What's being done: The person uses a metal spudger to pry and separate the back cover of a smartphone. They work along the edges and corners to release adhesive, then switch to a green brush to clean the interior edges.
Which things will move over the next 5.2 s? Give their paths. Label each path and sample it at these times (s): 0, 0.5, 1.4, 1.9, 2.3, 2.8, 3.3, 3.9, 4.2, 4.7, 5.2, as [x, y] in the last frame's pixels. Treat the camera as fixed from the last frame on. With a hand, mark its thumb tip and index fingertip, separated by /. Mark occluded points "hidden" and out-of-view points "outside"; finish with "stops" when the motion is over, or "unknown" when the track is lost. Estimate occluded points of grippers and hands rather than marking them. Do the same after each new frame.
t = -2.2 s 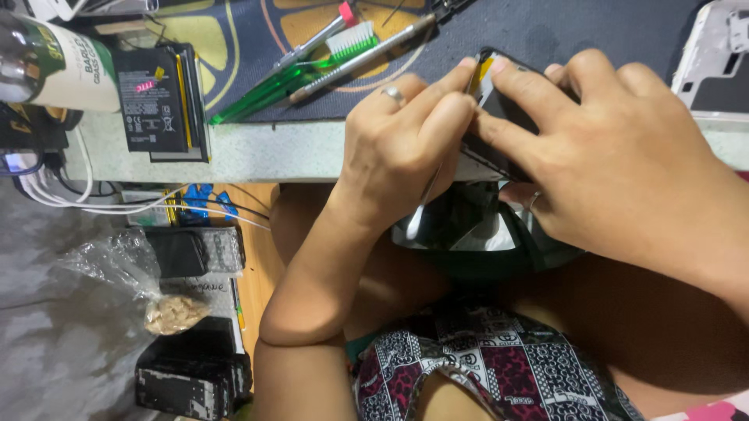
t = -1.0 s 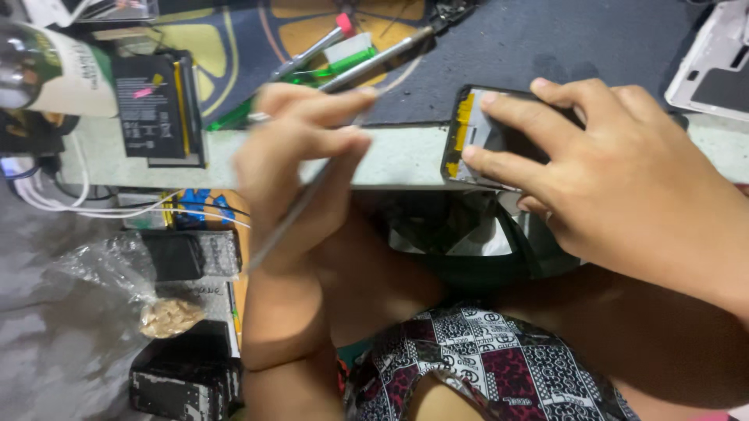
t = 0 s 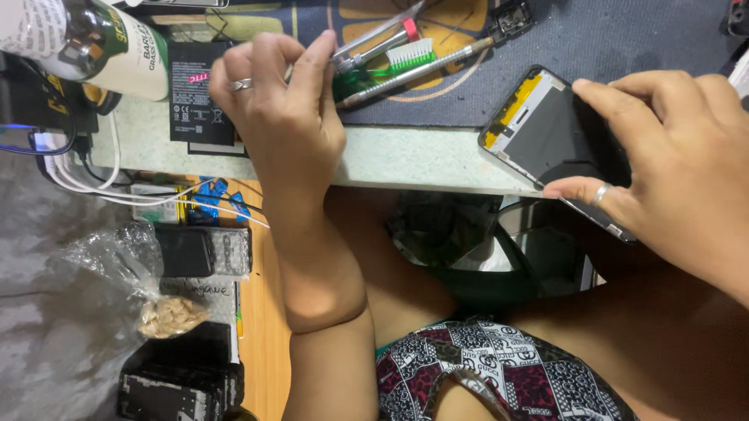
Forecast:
opened black smartphone with yellow tape: [566, 152] [570, 148] [547, 211] [608, 189] [601, 213] [600, 209] [595, 210] [598, 207] [599, 209] [609, 193] [677, 159]
flat metal spudger: [357, 42] [355, 48] [331, 79] stops
green toothbrush: [360, 77] [367, 76] [483, 224] [449, 190] [489, 152] [507, 149] [487, 158] [517, 138] [524, 147] [405, 183] [406, 180]
left hand: [332, 65]/[332, 36] [350, 84]/[352, 78] [465, 242]/[475, 231] [421, 213]/[431, 200] [478, 178]/[482, 147] [491, 174]/[489, 154] [466, 184]/[475, 158] [499, 174]/[501, 151] [515, 165]/[513, 143] [387, 197]/[385, 195] [395, 177]/[412, 173]
right hand: [558, 190]/[592, 91] [549, 192]/[589, 65] [568, 220]/[561, 202] [617, 155]/[601, 95] [570, 166]/[549, 117] [569, 163]/[547, 108] [570, 163]/[545, 100] [571, 164]/[567, 111] [576, 161]/[577, 96] [609, 154]/[588, 97] [672, 116]/[659, 87]

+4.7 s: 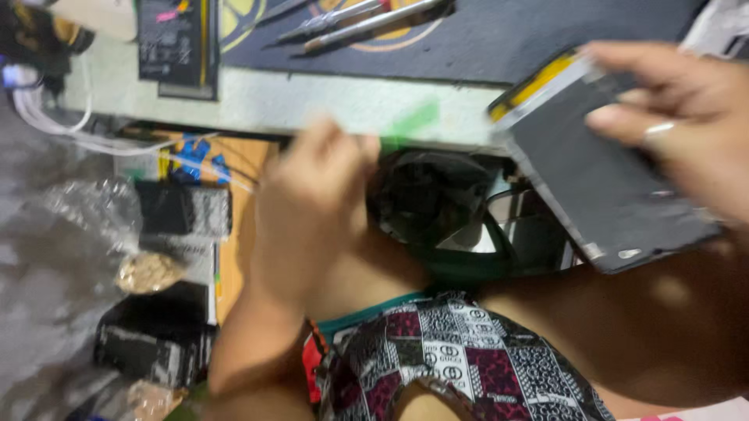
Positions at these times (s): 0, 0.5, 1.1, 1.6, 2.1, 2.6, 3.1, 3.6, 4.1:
opened black smartphone with yellow tape: [602, 161] [676, 131] [678, 102] [675, 103] [674, 88] [698, 95] [708, 89] [682, 91] [608, 113]
green toothbrush: [384, 140] [382, 133] [436, 69] [411, 32] [456, 122] [417, 79] [487, 78] [426, 125] [401, 110]
left hand: [366, 157]/[364, 154] [373, 132]/[390, 127] [408, 94]/[406, 99] [397, 58]/[392, 64] [420, 126]/[427, 122] [404, 114]/[404, 124] [448, 93]/[455, 86] [386, 124]/[389, 126] [379, 103]/[389, 101]
right hand: [605, 119]/[588, 55] [676, 82]/[665, 52] [698, 57]/outside [683, 49]/outside [688, 44]/outside [706, 47]/[693, 31] [732, 30]/[714, 20] [699, 35]/outside [618, 58]/outside

